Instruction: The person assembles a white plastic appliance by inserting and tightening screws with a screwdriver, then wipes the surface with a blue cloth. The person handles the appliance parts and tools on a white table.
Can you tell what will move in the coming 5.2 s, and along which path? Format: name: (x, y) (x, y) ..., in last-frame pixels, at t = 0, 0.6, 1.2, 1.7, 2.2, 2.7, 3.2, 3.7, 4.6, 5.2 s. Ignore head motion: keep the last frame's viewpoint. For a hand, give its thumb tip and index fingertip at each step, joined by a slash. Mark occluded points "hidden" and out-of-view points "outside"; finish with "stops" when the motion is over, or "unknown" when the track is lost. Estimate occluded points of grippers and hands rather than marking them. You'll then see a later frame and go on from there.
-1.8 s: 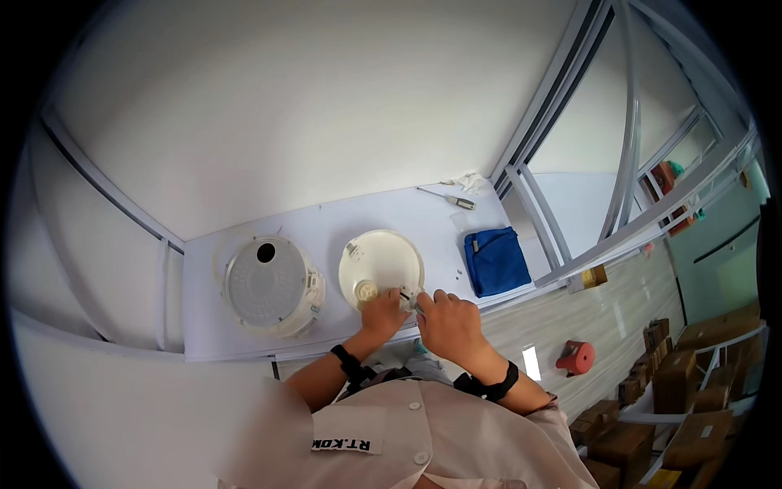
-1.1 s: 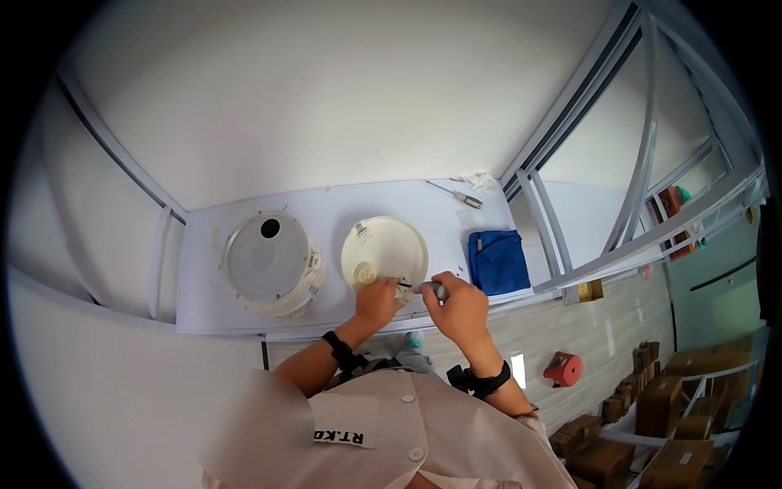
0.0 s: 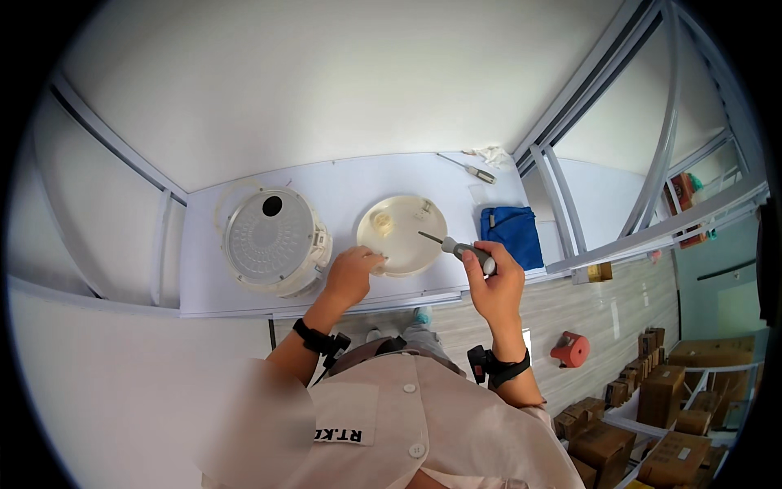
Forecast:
large grey and white screwdriver: (459, 249) (460, 247) (459, 245) (471, 251) (526, 252) (550, 251) (548, 244) stops
left hand: (364, 270)/(382, 262) (411, 282)/(422, 271) (396, 292)/(401, 281) (407, 285)/(408, 276) (455, 271)/(455, 261) (459, 256)/(455, 251) (451, 238)/(456, 237) (464, 241)/(466, 239) (455, 248)/(459, 249) (458, 244)/(462, 243)
right hand: (465, 253)/(475, 248) (467, 249)/(478, 245) (466, 245)/(475, 241) (478, 252)/(488, 248) (540, 254)/(541, 252) (560, 256)/(563, 247) (566, 250)/(566, 239) (574, 247)/(572, 237) (570, 245)/(567, 235) (569, 244)/(567, 232)

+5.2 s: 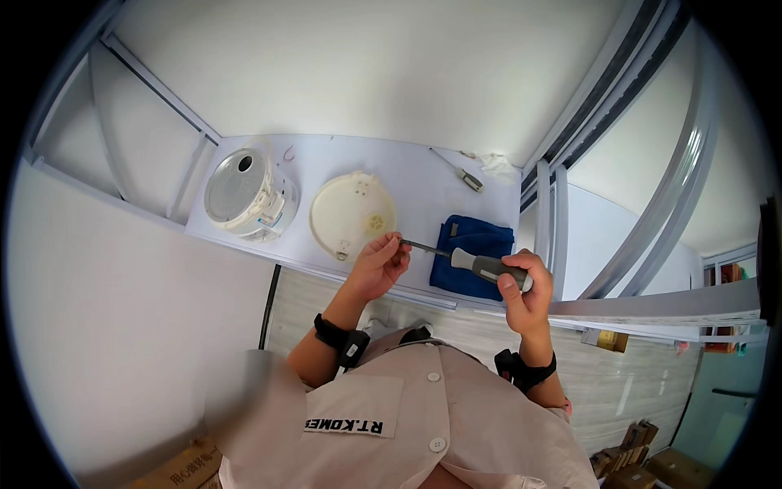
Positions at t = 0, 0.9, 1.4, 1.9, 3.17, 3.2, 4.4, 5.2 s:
large grey and white screwdriver: (472, 262) (453, 259) (392, 248) (363, 243) (338, 240) (337, 241) (340, 246) (358, 249)
left hand: (391, 237)/(397, 239) (391, 263)/(394, 262) (359, 275)/(357, 257) (349, 268)/(352, 249) (359, 268)/(362, 248) (360, 268)/(363, 248) (361, 271)/(358, 219) (359, 267)/(357, 237)
right hand: (497, 276)/(505, 261) (476, 262)/(486, 246) (403, 251)/(413, 238) (368, 245)/(380, 233) (335, 243)/(354, 226) (334, 244)/(352, 224) (341, 254)/(351, 239) (367, 255)/(378, 243)

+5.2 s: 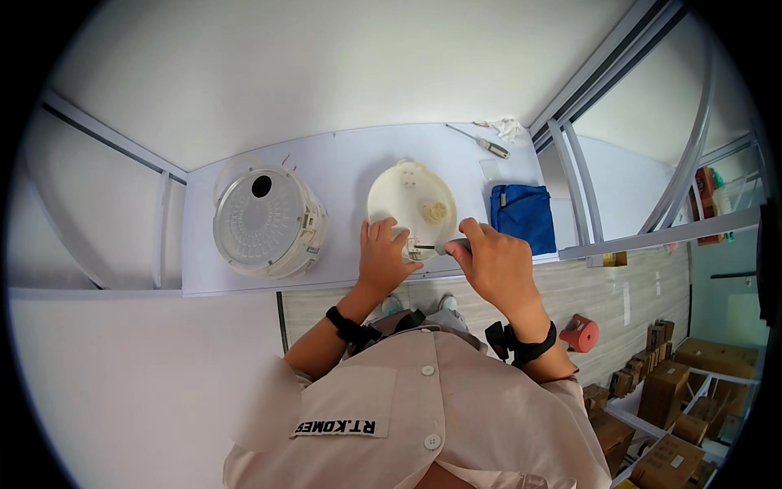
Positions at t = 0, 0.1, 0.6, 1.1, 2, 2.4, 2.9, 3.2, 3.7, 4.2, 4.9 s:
large grey and white screwdriver: (447, 247) (447, 246) (447, 241) (441, 240) (451, 238) (442, 240) (444, 246) (444, 244) (466, 235) (525, 228) (560, 252)
left hand: (418, 264)/(407, 234) (416, 266)/(406, 235) (418, 268)/(409, 241) (419, 266)/(410, 239) (420, 266)/(406, 241) (419, 265)/(405, 241) (413, 264)/(400, 244) (412, 267)/(400, 246) (412, 267)/(399, 241) (421, 259)/(407, 229) (468, 231)/(469, 221)
right hand: (458, 250)/(468, 235) (455, 251)/(466, 232) (448, 244)/(464, 221) (438, 246)/(457, 226) (452, 244)/(465, 221) (451, 242)/(463, 236) (450, 253)/(460, 239) (449, 247)/(459, 233) (457, 242)/(468, 227) (520, 227)/(532, 215) (552, 267)/(562, 245)

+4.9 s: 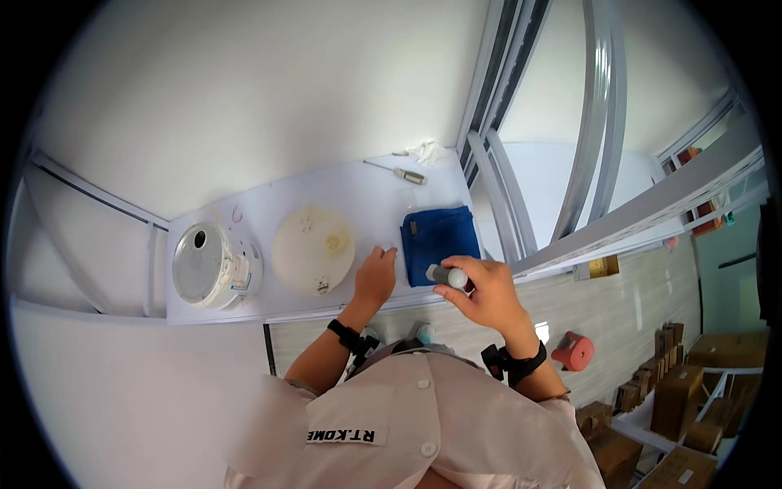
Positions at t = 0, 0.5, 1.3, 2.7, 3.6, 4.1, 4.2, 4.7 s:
large grey and white screwdriver: (445, 275) (446, 275) (435, 256) (364, 253) (336, 262) (333, 265) (330, 265) (316, 264)
small metal screw: hidden hidden (384, 265) (336, 277) hidden hidden hidden hidden
left hand: (390, 261)/(393, 251) (387, 261)/(393, 254) (379, 265)/(385, 259) (334, 280)/(335, 273) (336, 302)/(331, 274) stops
right hand: (435, 291)/(447, 267) (441, 292)/(447, 267) (452, 252)/(454, 233) (374, 242)/(382, 226) (331, 260)/(346, 242) (326, 268)/(339, 248) (323, 269)/(336, 249) (303, 264)/(324, 248)

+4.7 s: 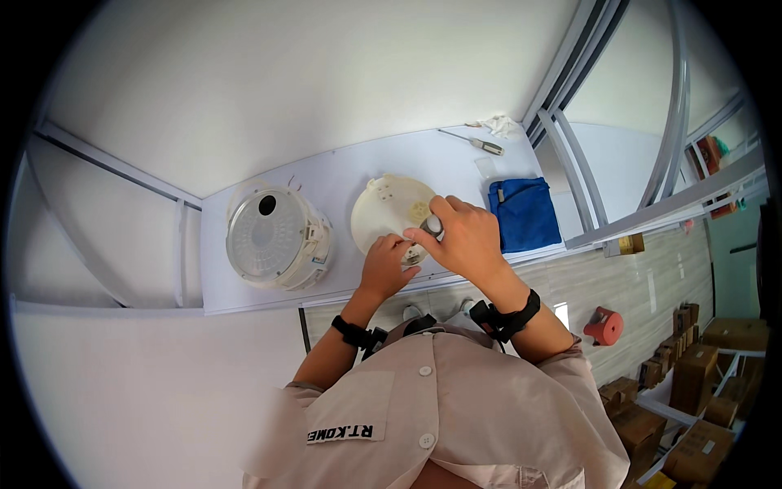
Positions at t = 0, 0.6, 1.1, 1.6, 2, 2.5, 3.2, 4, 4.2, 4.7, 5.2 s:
right hand: (413, 229)/(437, 211) (423, 236)/(427, 205) (421, 225)/(439, 206) (429, 230)/(446, 208) (428, 226)/(444, 208) (426, 231)/(440, 208) (436, 238)/(451, 220) (426, 239)/(424, 207) (445, 236)/(450, 208) (436, 220)/(451, 213) (433, 234)/(443, 225)

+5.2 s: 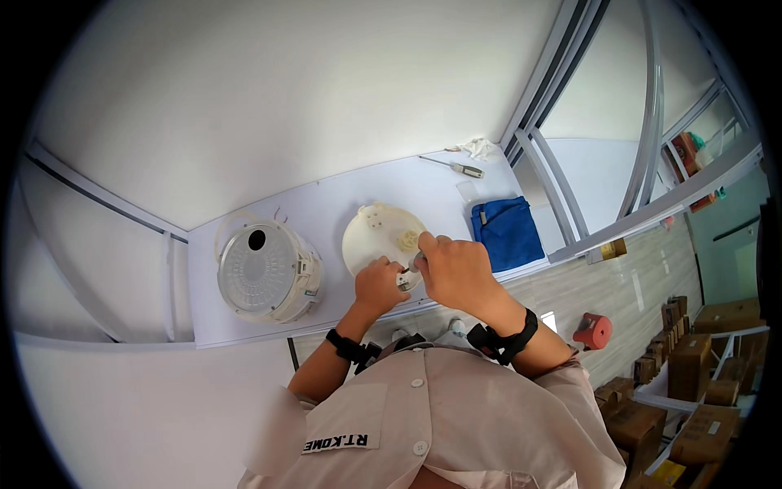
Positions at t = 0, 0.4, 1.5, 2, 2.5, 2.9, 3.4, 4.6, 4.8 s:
large grey and white screwdriver: (415, 263) (415, 263) (440, 250) (464, 247) (523, 247) (538, 250) (532, 245) (521, 233) (517, 234)
left hand: (404, 294)/(400, 274) (404, 293)/(400, 273) (410, 296)/(400, 272) (426, 279)/(415, 256) (465, 260)/(458, 249) (457, 246)/(453, 243) (446, 266)/(445, 257) (434, 251)/(438, 250) (435, 253)/(438, 254)
right hand: (421, 262)/(430, 253) (421, 253)/(434, 251) (438, 244)/(447, 239) (474, 242)/(478, 234) (536, 243)/(535, 235) (551, 246)/(549, 238) (544, 239)/(541, 231) (550, 225)/(541, 216) (545, 225)/(537, 216)

